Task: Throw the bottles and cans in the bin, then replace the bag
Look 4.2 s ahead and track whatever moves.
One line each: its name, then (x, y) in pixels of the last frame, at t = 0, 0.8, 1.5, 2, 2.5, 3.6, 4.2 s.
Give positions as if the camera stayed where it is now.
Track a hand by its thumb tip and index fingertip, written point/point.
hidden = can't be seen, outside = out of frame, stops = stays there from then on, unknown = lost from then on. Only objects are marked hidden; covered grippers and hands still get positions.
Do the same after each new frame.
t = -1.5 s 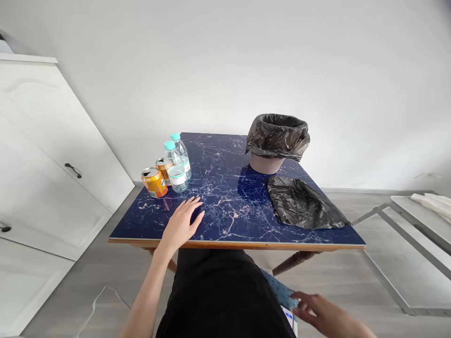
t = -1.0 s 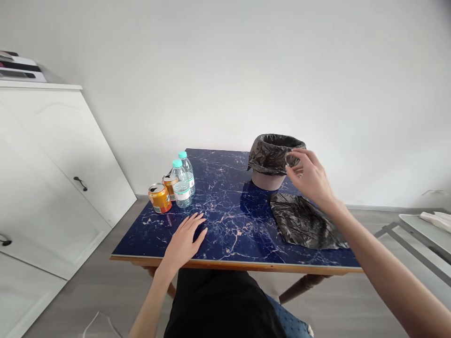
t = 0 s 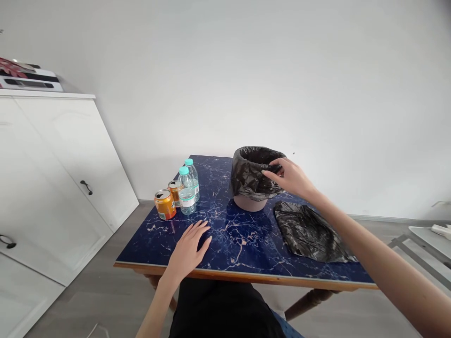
clear water bottle with teal cap: (186, 192) (186, 192) (186, 192) (186, 192) (192, 191) (241, 167) (238, 165)
left hand: (210, 239)/(213, 228) (211, 239)/(213, 228) (203, 221)/(207, 213) (189, 173)/(185, 165) (197, 176)/(192, 168) (238, 162)/(241, 151) (241, 157)/(243, 142)
right hand: (263, 171)/(268, 167) (277, 204)/(286, 187) (262, 230)/(263, 235) (261, 231)/(258, 235) stops

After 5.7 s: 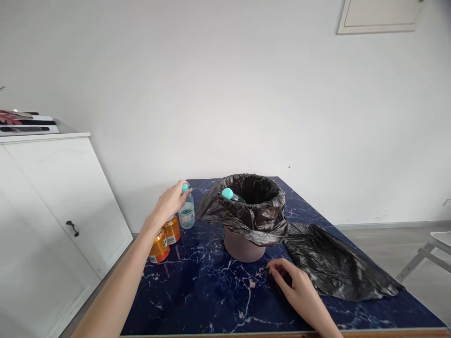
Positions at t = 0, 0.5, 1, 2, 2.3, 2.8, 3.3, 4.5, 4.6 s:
clear water bottle with teal cap: (186, 207) (229, 157) (253, 191) (253, 199) stops
orange soda can: (172, 231) (172, 231) (172, 231) (173, 228) (177, 193) (236, 173) hidden hidden hidden
orange soda can: (159, 247) (159, 247) (159, 247) (159, 247) (159, 247) (159, 247) (159, 247) (184, 169) (206, 167)
left hand: (191, 189)/(189, 187) (214, 147)/(209, 138) (256, 187)/(255, 183) (178, 227)/(172, 218) (181, 196)/(172, 182) (238, 180)/(229, 161) (198, 183)/(195, 174) (185, 173)/(164, 157) (207, 171)/(190, 151)

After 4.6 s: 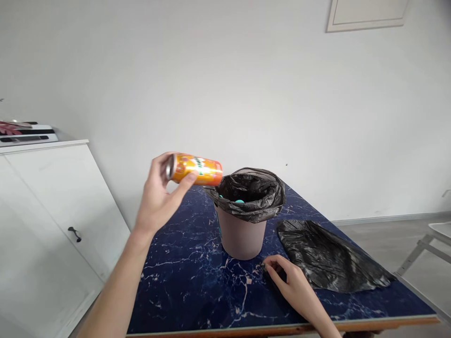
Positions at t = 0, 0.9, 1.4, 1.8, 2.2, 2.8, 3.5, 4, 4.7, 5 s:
black plastic trash bag: (247, 196) (247, 196) (242, 197) (242, 196) (240, 190) (228, 186) (234, 185) (238, 187) (243, 192) (242, 189)
orange soda can: (195, 170) (238, 196) (238, 196) (238, 196) (238, 196) (238, 196) (238, 196) (238, 196) (238, 196) hidden
left hand: (196, 174)/(180, 155) (212, 176)/(211, 174) (208, 176)/(207, 183) (215, 183)/(212, 175) (204, 164)/(200, 156) (172, 178)/(161, 176) (187, 174)/(186, 172) (178, 185)/(173, 176) (200, 210)/(206, 197) unknown
right hand: (267, 264)/(264, 268) (267, 264)/(263, 268) (266, 256)/(263, 256) (272, 176)/(276, 178) (269, 170)/(273, 163) (314, 170)/(321, 167) (270, 173)/(277, 163) (302, 171)/(302, 162) (283, 206)/(274, 200) (269, 173)/(263, 165)

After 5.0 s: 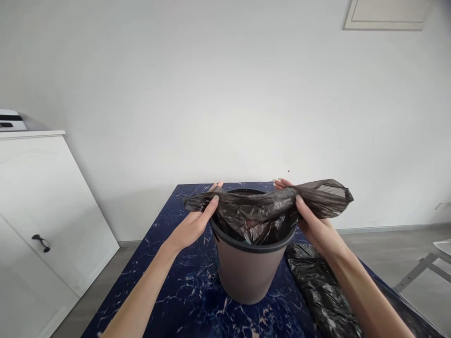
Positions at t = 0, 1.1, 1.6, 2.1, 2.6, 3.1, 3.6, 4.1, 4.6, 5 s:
black plastic trash bag: (255, 213) (251, 218) (230, 207) (249, 211) (251, 222) (249, 221) (251, 219) (243, 222) (243, 221) (248, 220)
right hand: (295, 197)/(281, 181) (252, 178)/(263, 189) (212, 231)/(221, 208) (225, 202)/(218, 202) (225, 181)/(224, 204) (259, 209)/(244, 210) (267, 193)/(255, 200) (256, 210)/(249, 213) (268, 221)/(263, 210) (280, 219)/(281, 212)

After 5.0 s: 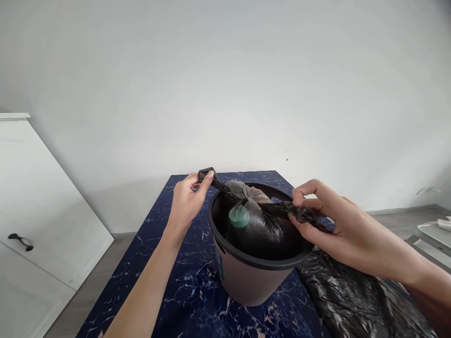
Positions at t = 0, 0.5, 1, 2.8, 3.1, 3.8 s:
mauve plastic trash bin: (257, 253) (257, 253) (257, 253) (237, 221) (236, 220) (234, 211)
black plastic trash bag: (256, 222) (247, 232) (246, 224) (298, 200) (297, 200) (306, 200)
black plastic trash bag: (356, 299) (356, 299) (356, 299) (356, 299) (356, 299) (359, 290)
left hand: (216, 173)/(217, 181) (228, 181)/(227, 195) (218, 180)/(232, 177) (204, 193)/(207, 170) (204, 191)/(208, 169) (265, 269)/(277, 270)
right hand: (296, 221)/(299, 213) (260, 223)/(245, 210) (262, 208)/(253, 211) (308, 190)/(307, 192) (314, 197)/(312, 201) (334, 259)/(331, 242)

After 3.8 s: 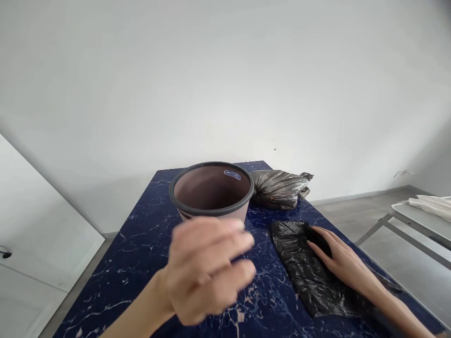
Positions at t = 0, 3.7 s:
black plastic trash bag: (321, 269) (277, 267)
left hand: (231, 258)/(241, 258) (236, 270)/(224, 269)

